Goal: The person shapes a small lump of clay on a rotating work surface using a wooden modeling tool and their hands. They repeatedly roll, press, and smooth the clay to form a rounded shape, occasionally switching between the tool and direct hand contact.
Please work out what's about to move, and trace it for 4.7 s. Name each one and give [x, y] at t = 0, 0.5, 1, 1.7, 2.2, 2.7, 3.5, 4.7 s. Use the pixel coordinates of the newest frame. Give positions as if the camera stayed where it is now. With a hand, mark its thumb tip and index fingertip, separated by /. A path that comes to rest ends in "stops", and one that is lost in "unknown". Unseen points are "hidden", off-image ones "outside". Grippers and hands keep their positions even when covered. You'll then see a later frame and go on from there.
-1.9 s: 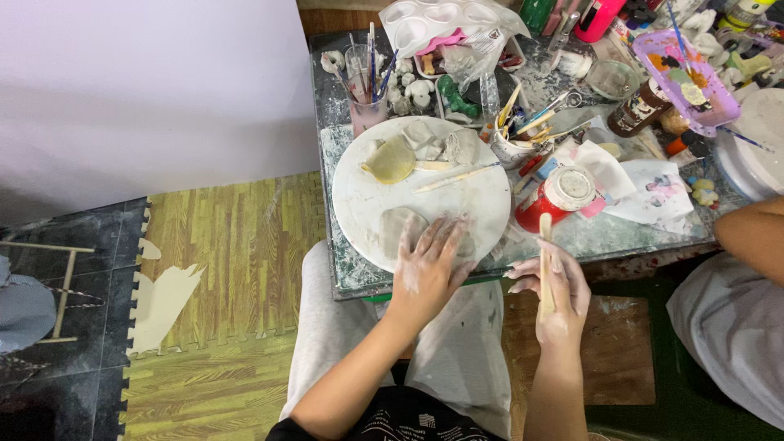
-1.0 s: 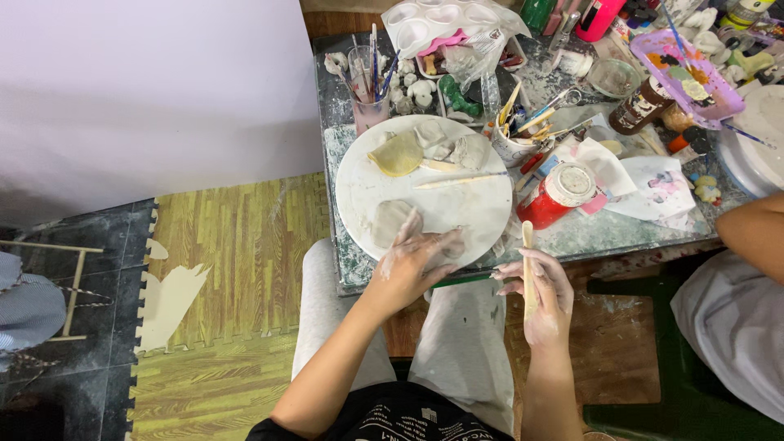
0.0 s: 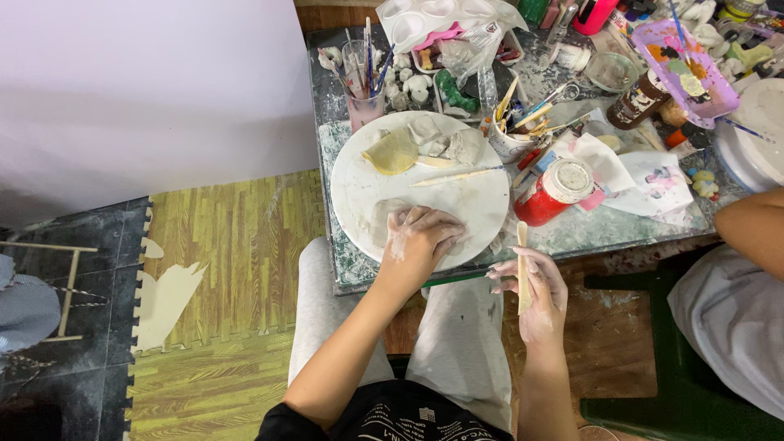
flat wooden modeling tool: [523, 267] [531, 255] [503, 258] [511, 260] [495, 255] [489, 256] [499, 262] [489, 264]
left hand: [457, 241]/[461, 233] [447, 269]/[450, 243] [442, 268]/[434, 225] [449, 269]/[426, 224] [453, 269]/[426, 222] [454, 269]/[426, 222] [451, 270]/[424, 223] [455, 268]/[418, 225]
right hand: [534, 266]/[516, 250] [514, 268]/[525, 241] [488, 252]/[489, 248] [486, 257]/[496, 254] [477, 254]/[485, 253] [471, 255]/[480, 254] [483, 259]/[487, 257] [470, 257]/[478, 256]

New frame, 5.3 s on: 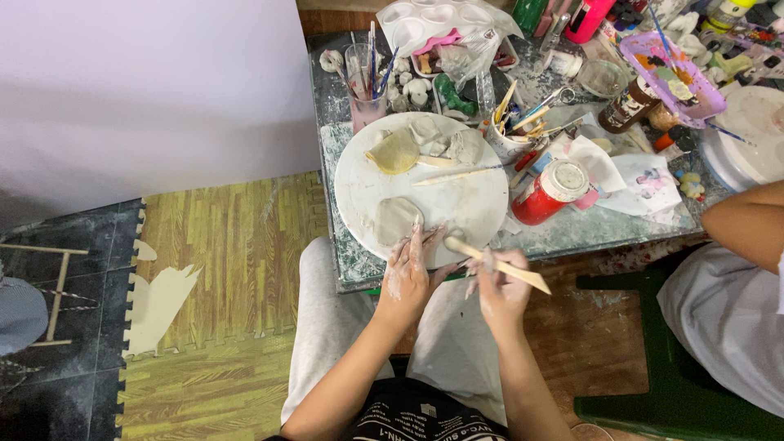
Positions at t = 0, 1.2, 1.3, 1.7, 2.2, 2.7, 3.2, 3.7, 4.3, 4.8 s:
flat wooden modeling tool: [497, 263] [506, 259] [519, 257] [508, 265] [497, 217] [479, 211] [477, 217] stops
small gray clay lump: [454, 240] [454, 240] [454, 240] [451, 242] [446, 244] [442, 245] [435, 245] stops
left hand: [455, 268]/[419, 222] [450, 268]/[426, 222] [449, 267]/[428, 221] [464, 273]/[461, 249] [453, 275]/[454, 237] [448, 263]/[446, 222] [442, 262]/[438, 223] [441, 258]/[441, 217] [431, 262]/[424, 234] [430, 263]/[421, 232]
right hand: [484, 258]/[487, 258] [497, 252]/[495, 256] [515, 243]/[507, 252] [512, 256]/[500, 251] [498, 219]/[501, 215] [492, 210]/[514, 195] [464, 254]/[472, 244] [458, 252]/[458, 237] [447, 262]/[451, 242] [442, 270]/[444, 239]

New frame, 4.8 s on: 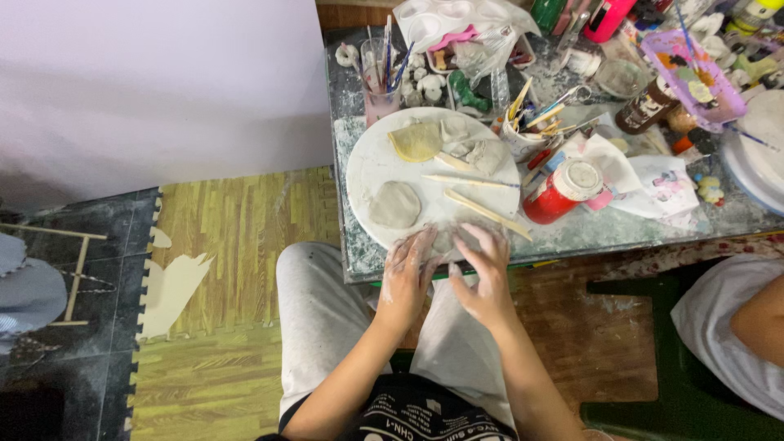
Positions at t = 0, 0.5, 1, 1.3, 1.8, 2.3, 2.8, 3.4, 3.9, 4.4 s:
small gray clay lump: [442, 243] [441, 239] [438, 250] [450, 248] [454, 246] [455, 256] [457, 258] [456, 247] [464, 247] [454, 246]
left hand: [438, 260]/[430, 229] [437, 258]/[420, 221] [441, 265]/[422, 229] [449, 265]/[430, 229] [447, 249]/[452, 245] [449, 255]/[457, 260] [457, 259]/[466, 257] [451, 246]/[460, 242] [461, 249]/[469, 242] [445, 241]/[465, 235]
right hand: [450, 267]/[453, 236] [450, 270]/[449, 231] [453, 277]/[448, 241] [471, 262]/[467, 240] [466, 259]/[469, 234] [454, 274]/[459, 240] [456, 273]/[461, 242] [457, 269]/[477, 230] [471, 248]/[459, 254] [459, 249]/[451, 252]

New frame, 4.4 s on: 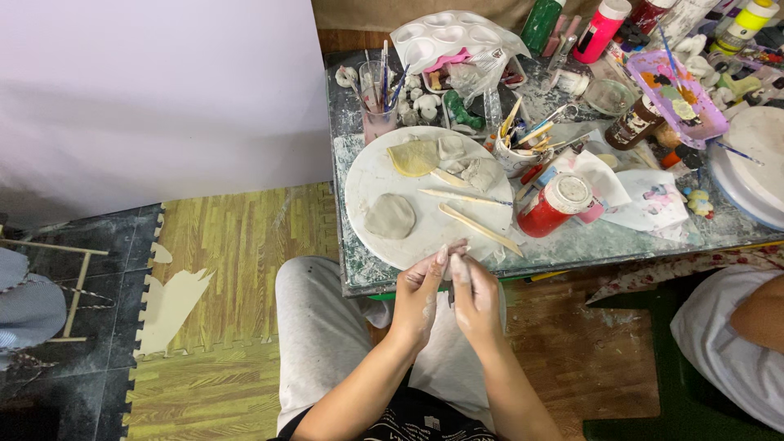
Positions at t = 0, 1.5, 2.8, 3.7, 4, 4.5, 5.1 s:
right hand: [456, 262]/[448, 265] [456, 278]/[447, 260] [468, 257]/[457, 264] [473, 261]/[478, 247] [463, 260]/[458, 261] [463, 257]/[457, 254] [470, 250]/[450, 253]

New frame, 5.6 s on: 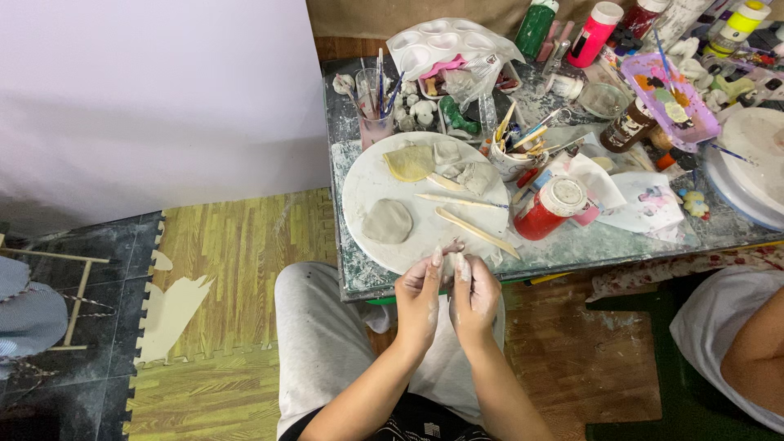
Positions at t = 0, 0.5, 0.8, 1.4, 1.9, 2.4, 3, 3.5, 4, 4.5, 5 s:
small gray clay lump: [452, 263] [453, 262] [452, 266] [450, 277] [449, 272] [453, 269] [458, 268] [450, 261] [438, 255] stops
left hand: [438, 258]/[454, 250] [439, 258]/[460, 251] [444, 262]/[458, 266] [445, 269]/[457, 278] [445, 270]/[455, 266] [445, 267]/[454, 262] [450, 270]/[458, 261] [432, 260]/[429, 234] [429, 283]/[424, 250] [438, 291]/[419, 248] [432, 275]/[422, 238]
right hand: [461, 262]/[450, 261] [469, 260]/[460, 274] [461, 267]/[454, 257] [447, 297]/[448, 254] [438, 293]/[448, 258] [446, 285]/[466, 243] [466, 267]/[462, 268] [470, 257]/[464, 266] [464, 263]/[477, 250] [456, 290]/[464, 259] [449, 286]/[461, 257]

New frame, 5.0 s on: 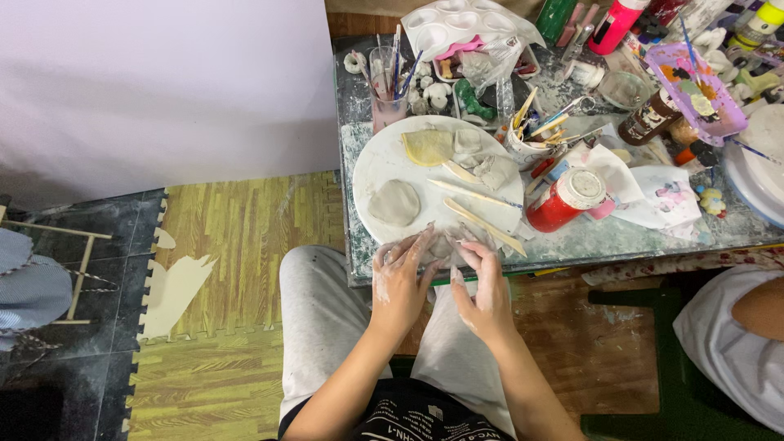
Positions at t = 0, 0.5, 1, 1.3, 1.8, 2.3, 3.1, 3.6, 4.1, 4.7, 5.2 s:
small gray clay lump: [441, 246] [443, 249] [441, 251] [440, 249] [435, 252] [429, 249] [433, 252] [432, 252] [434, 260] [434, 265] [432, 267]
left hand: [438, 264]/[430, 225] [441, 262]/[436, 231] [438, 267]/[429, 231] [438, 265]/[418, 223] [437, 264]/[408, 222] [432, 262]/[389, 220] [434, 263]/[406, 226] [435, 272]/[425, 237] [438, 278]/[426, 231] [436, 271]/[429, 235] [438, 273]/[433, 242]
right hand: [454, 274]/[469, 246] [454, 281]/[468, 251] [452, 278]/[471, 252] [461, 278]/[476, 246] [456, 273]/[466, 246] [447, 267]/[452, 236] [456, 272]/[465, 243] [454, 285]/[460, 261] [480, 254]/[484, 241] [494, 266]/[499, 246] [459, 305]/[474, 305]

